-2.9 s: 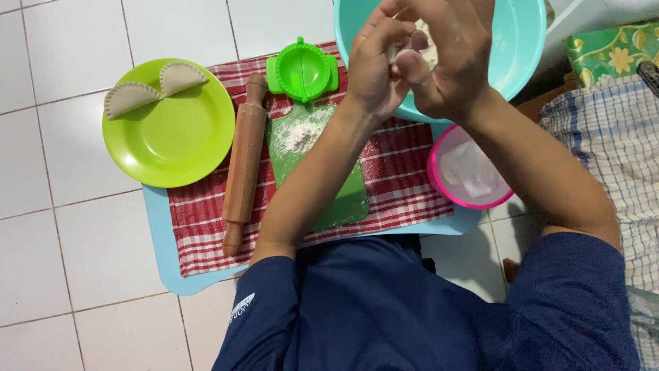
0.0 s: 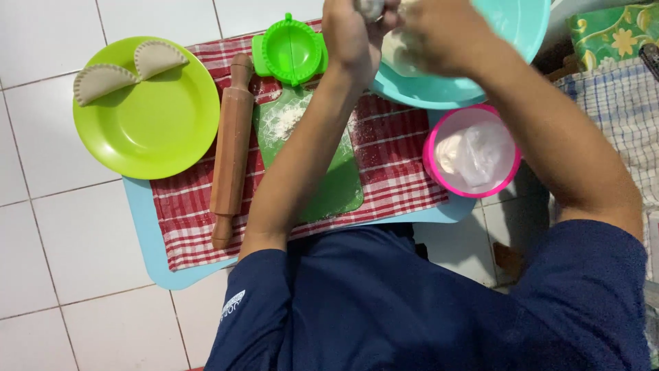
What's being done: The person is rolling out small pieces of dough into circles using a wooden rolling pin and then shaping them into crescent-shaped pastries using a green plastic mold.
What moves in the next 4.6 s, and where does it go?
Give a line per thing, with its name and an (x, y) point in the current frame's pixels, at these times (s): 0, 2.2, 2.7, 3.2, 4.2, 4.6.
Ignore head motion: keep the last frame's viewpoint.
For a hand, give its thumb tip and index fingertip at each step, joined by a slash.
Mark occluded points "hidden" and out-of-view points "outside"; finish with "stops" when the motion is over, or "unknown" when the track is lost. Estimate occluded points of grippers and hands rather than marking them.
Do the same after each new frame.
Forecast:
small dough ball: (371, 8) (389, 27) (384, 38) (377, 30) (375, 25) (369, 35)
left hand: outside/(372, 13) outside/(394, 12) (402, 2)/outside outside outside outside/(366, 12)

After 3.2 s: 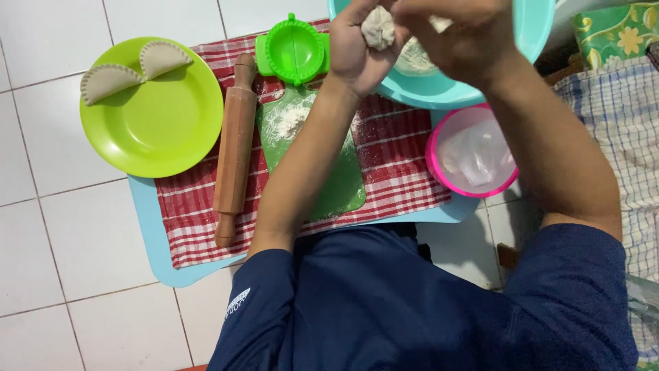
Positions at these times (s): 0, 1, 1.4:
left hand: outside outside outside/(367, 11)
right hand: (395, 8)/(405, 25) (409, 49)/outside (393, 62)/(384, 15)

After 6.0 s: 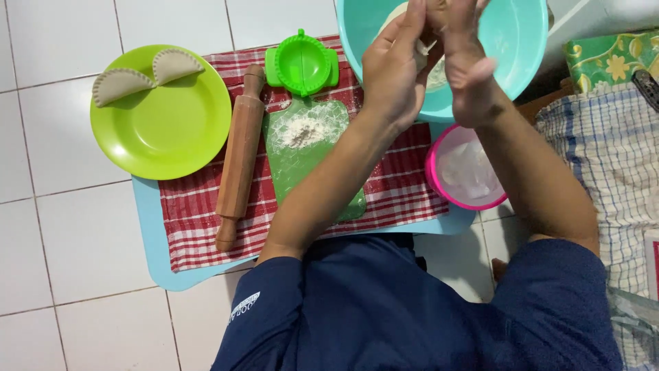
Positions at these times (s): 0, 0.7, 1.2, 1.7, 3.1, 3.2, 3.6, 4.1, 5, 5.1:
small dough ball: (422, 49) (410, 64) (373, 101) (333, 152) (296, 145) (298, 143) (312, 144) (301, 137) (309, 140) (308, 140)
left hand: (417, 3)/(434, 11) (433, 22)/(445, 7) (385, 55)/(414, 36) (318, 110)/(343, 102) (323, 126)/(313, 135) (329, 135)/(315, 129) (331, 148)/(319, 107) (313, 137)/(309, 120) (314, 138)/(315, 123) (313, 138)/(315, 122)
right hand: (484, 75)/outside (541, 109)/outside (435, 180)/(444, 149) (349, 201)/(343, 131) (318, 185)/(326, 137) (319, 174)/(328, 130) (316, 154)/(313, 130) (342, 140)/(335, 133) (331, 148)/(334, 147) (332, 145)/(335, 144)

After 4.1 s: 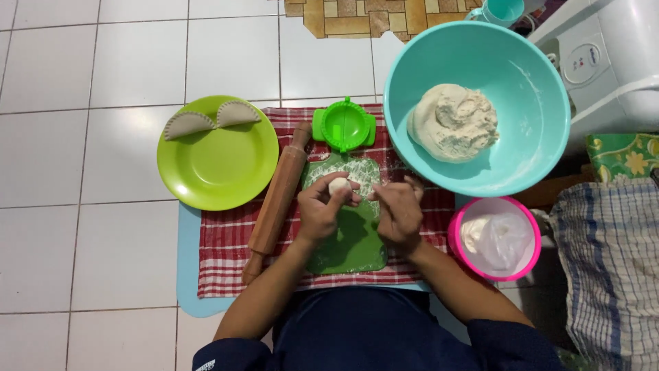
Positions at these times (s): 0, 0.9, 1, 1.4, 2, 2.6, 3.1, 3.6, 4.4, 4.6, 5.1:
small dough ball: (339, 188) (346, 191) (345, 192) (343, 192) (350, 199) (356, 201) (361, 208) (339, 204) (334, 206) stops
left hand: (349, 189)/(348, 173) (351, 190)/(353, 177) (351, 190)/(353, 176) (354, 194)/(351, 173) (353, 190)/(353, 174) (361, 199)/(359, 188) (365, 206)/(358, 200) (336, 189)/(355, 186) (340, 188)/(345, 191) stops
right hand: (376, 196)/(371, 189) (366, 203)/(369, 202) (367, 200)/(370, 199) (381, 195)/(379, 191) (379, 202)/(376, 196) (359, 218)/(367, 195) (365, 219)/(369, 202) (389, 200)/(376, 197) (390, 194)/(387, 199) (384, 194)/(381, 203) (398, 195)/(390, 203)

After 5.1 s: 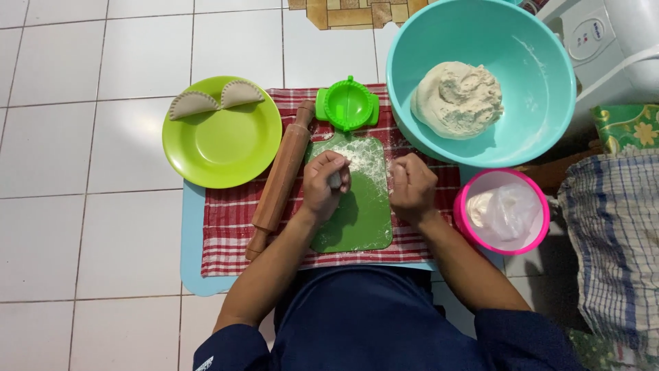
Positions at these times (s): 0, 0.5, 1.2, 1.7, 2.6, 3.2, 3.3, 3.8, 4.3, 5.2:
small dough ball: (335, 178) (348, 187) (362, 185) (404, 186) (373, 181) (353, 179) (339, 182) (334, 177) (340, 180) (344, 175)
left hand: (341, 158)/(347, 163) (379, 192)/(378, 185) (359, 177)/(375, 165) (360, 168)/(364, 165) (370, 182)/(364, 157) (366, 175)/(371, 170) (358, 172)/(360, 176) (353, 162)/(352, 176) (345, 165)/(349, 149) (350, 161)/(356, 156)
right hand: (401, 166)/(393, 175) (370, 186)/(376, 170) (352, 203)/(363, 171) (386, 173)/(385, 175) (361, 191)/(368, 168) (348, 206)/(369, 167) (351, 205)/(368, 168) (354, 203)/(368, 170) (388, 178)/(382, 187) (389, 173)/(380, 184)

